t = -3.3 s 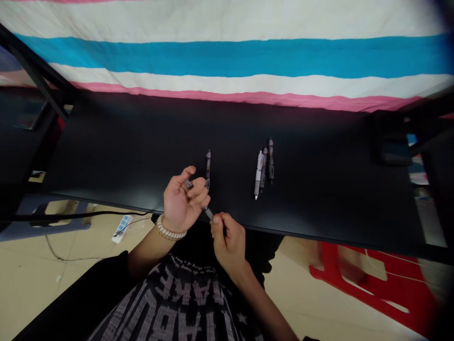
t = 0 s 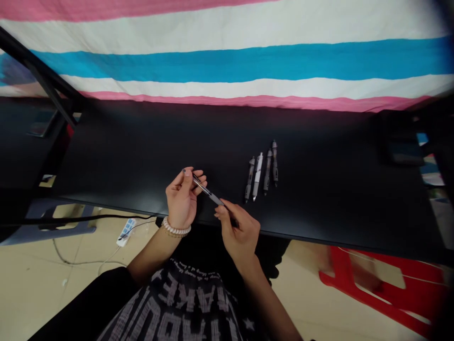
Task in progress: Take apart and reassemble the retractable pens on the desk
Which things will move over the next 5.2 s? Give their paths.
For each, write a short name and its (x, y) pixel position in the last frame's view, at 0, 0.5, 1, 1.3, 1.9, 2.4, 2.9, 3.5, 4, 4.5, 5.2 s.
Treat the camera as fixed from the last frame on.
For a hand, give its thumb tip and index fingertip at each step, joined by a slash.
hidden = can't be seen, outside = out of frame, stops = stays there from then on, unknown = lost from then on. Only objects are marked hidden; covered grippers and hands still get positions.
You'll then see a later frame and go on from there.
grey retractable pen: (250, 179) (250, 179) (250, 179) (250, 179) (250, 179) (232, 168) (218, 165) stops
grey retractable pen: (208, 192) (205, 192) (199, 196) (213, 189) (263, 172) (238, 164) (215, 160) (214, 166) stops
white retractable pen: (258, 176) (258, 176) (258, 176) (258, 176) (258, 176) (236, 177) (220, 173) stops
grey retractable pen: (267, 171) (267, 171) (267, 171) (267, 171) (268, 172) (240, 171) (225, 170) stops
grey retractable pen: (275, 163) (275, 163) (275, 163) (275, 163) (277, 160) (246, 164) (230, 164) (237, 177) (236, 176) (237, 175) (215, 201)
left hand: (191, 170)/(193, 168) (193, 170)/(195, 170) (187, 170)/(200, 166) (202, 159)/(219, 160) (251, 217)/(253, 173) (239, 208)/(249, 176) (228, 206)/(232, 172) (232, 202)/(232, 172) (232, 205)/(233, 174) (233, 205)/(233, 173) (205, 182)/(210, 176)
right hand: (220, 207)/(219, 199) (219, 203)/(214, 218) (205, 215)/(204, 228) (214, 210)/(210, 218) (274, 171)/(273, 160) (246, 186)/(240, 182) (227, 184)/(225, 184) (237, 191)/(240, 188) (237, 190)/(239, 189) (237, 190)/(240, 189) (226, 218)/(220, 211)

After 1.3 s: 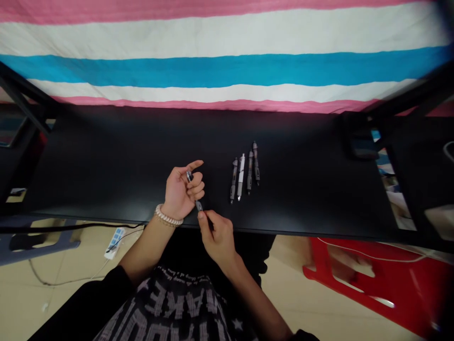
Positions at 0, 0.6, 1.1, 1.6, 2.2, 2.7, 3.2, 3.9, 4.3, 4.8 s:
grey retractable pen: (233, 180) (233, 180) (215, 170) (200, 169) (197, 172) stops
grey retractable pen: (194, 193) (245, 174) (219, 167) (194, 165) (192, 171) stops
white retractable pen: (240, 177) (240, 177) (220, 178) (204, 175) stops
grey retractable pen: (250, 172) (250, 172) (223, 172) (209, 172) stops
grey retractable pen: (256, 163) (257, 160) (229, 166) (214, 166) (222, 179) (221, 177) (221, 177) (199, 205) (197, 199) (193, 196)
left hand: (186, 163)/(202, 164) (236, 217)/(236, 174) (225, 209)/(233, 177) (214, 208)/(217, 174) (218, 203)/(217, 174) (218, 206)/(218, 176) (219, 206)/(217, 175) (188, 186)/(193, 180) (181, 179)/(183, 179) (175, 178)/(178, 178)
right hand: (201, 213)/(198, 221) (255, 171)/(254, 160) (230, 187)/(224, 183) (212, 186)/(210, 186) (222, 192)/(225, 189) (222, 192)/(224, 190) (222, 192)/(225, 190) (211, 220)/(206, 213) (210, 213)/(211, 203) (210, 210)/(211, 201)

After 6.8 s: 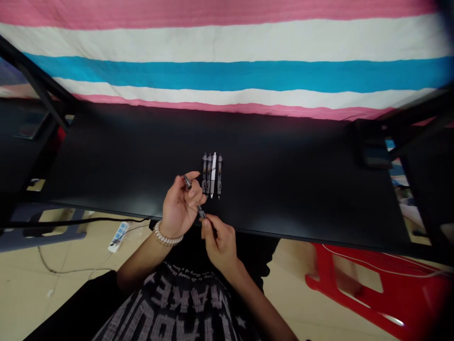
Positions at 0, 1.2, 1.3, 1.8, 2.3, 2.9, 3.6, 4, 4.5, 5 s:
grey retractable pen: (219, 175) (219, 175) (221, 174) (229, 169) (215, 201) (209, 193) stops
grey retractable pen: (196, 201) (255, 169) stops
left hand: (185, 174)/(195, 175) (186, 186)/(189, 186) (187, 185)/(187, 180) (214, 186)/(214, 183) (209, 178)/(210, 175) (195, 175)/(194, 173) (193, 174)/(193, 173) (194, 174)/(195, 172) (194, 176)/(196, 174) (199, 179)/(198, 179)
right hand: (204, 220)/(198, 223) (224, 190)/(229, 184) (222, 191)/(224, 184) (229, 186)/(230, 186) (221, 216)/(212, 213) (222, 209)/(223, 201) (227, 209)/(220, 204) (224, 212)/(217, 207) (221, 207)/(222, 197) (220, 208)/(217, 204)

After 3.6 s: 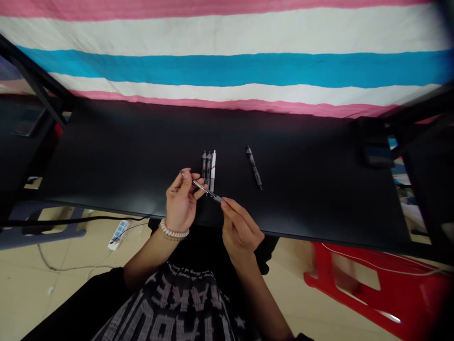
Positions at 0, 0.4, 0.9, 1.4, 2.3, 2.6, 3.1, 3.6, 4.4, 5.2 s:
white retractable pen: (213, 172) (213, 172) (213, 172) (213, 172) (213, 172) (213, 172) (212, 171) (224, 169) (212, 192) (209, 185)
grey retractable pen: (207, 191) (208, 192) (206, 192) (206, 193) (202, 199) (232, 179) (256, 170) stops
left hand: (191, 172)/(192, 170) (193, 171)/(194, 169) (193, 173)/(195, 172) (197, 176)/(197, 177) (189, 168)/(191, 175) (186, 166)/(205, 161) (195, 186)/(195, 181) (200, 188)/(201, 188) (203, 173)/(203, 169) (194, 165)/(193, 166)
right hand: (226, 208)/(219, 202) (223, 211)/(216, 205) (220, 205)/(221, 195) (220, 206)/(216, 202) (210, 215)/(207, 212) (238, 198)/(238, 193) (216, 186)/(215, 179) (221, 188)/(218, 186) (229, 212)/(225, 203) (227, 204)/(225, 194)

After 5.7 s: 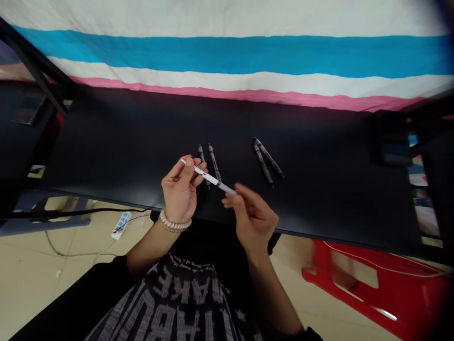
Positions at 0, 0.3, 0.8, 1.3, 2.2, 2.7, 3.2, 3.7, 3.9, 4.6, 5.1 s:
grey retractable pen: (215, 165) (215, 165) (215, 165) (215, 165) (215, 165) (215, 165) (219, 159) (204, 183) (201, 189) stops
white retractable pen: (212, 180) (210, 179) (212, 182) (211, 182) (197, 194) (252, 170) (257, 167) stops
left hand: (192, 159)/(193, 158) (187, 156)/(188, 156) (193, 160)/(194, 159) (194, 162)/(195, 162) (179, 165)/(191, 169) (211, 173)/(213, 165) (204, 176)/(207, 172) (190, 164)/(201, 164) (191, 166)/(199, 166) (183, 163)/(190, 163) (182, 162)/(189, 163)
right hand: (230, 196)/(232, 187) (233, 197)/(232, 192) (230, 199)/(226, 194) (226, 198)/(226, 195) (207, 215)/(204, 218) (255, 187)/(259, 187) (224, 175)/(221, 173) (221, 197)/(214, 203) (215, 204)/(201, 217) (215, 203)/(213, 207) (219, 202)/(213, 208)

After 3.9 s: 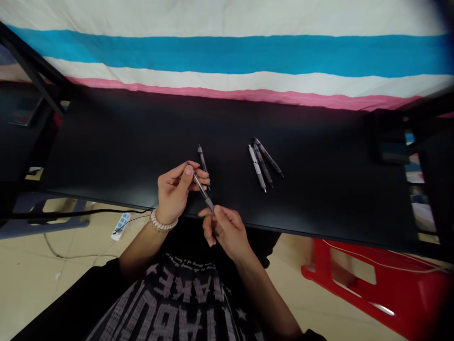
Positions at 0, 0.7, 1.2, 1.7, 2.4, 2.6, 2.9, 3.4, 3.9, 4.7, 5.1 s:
grey retractable pen: (202, 190) (203, 187) (203, 187) (197, 182) (204, 188) (203, 188) (203, 188) (194, 193) (249, 170) (254, 170) (254, 170)
grey retractable pen: (204, 164) (204, 164) (204, 164) (204, 164) (204, 164) (204, 164) (204, 164) (204, 164) (204, 165) (213, 178) (208, 180)
left hand: (192, 167)/(199, 166) (184, 164)/(190, 164) (183, 163)/(190, 164) (173, 157)/(179, 158) (185, 164)/(190, 164) (186, 164)/(190, 163) (186, 165)/(191, 165) (171, 161)/(184, 165) (213, 159)/(198, 141) (206, 162)/(206, 161) (195, 160)/(195, 157)
right hand: (216, 205)/(202, 218) (216, 204)/(213, 207) (220, 202)/(214, 208) (222, 206)/(217, 209) (216, 204)/(215, 203) (216, 204)/(213, 203) (216, 204)/(211, 201) (205, 212)/(201, 207) (247, 189)/(256, 182) (220, 196)/(215, 184) (221, 197)/(221, 188)

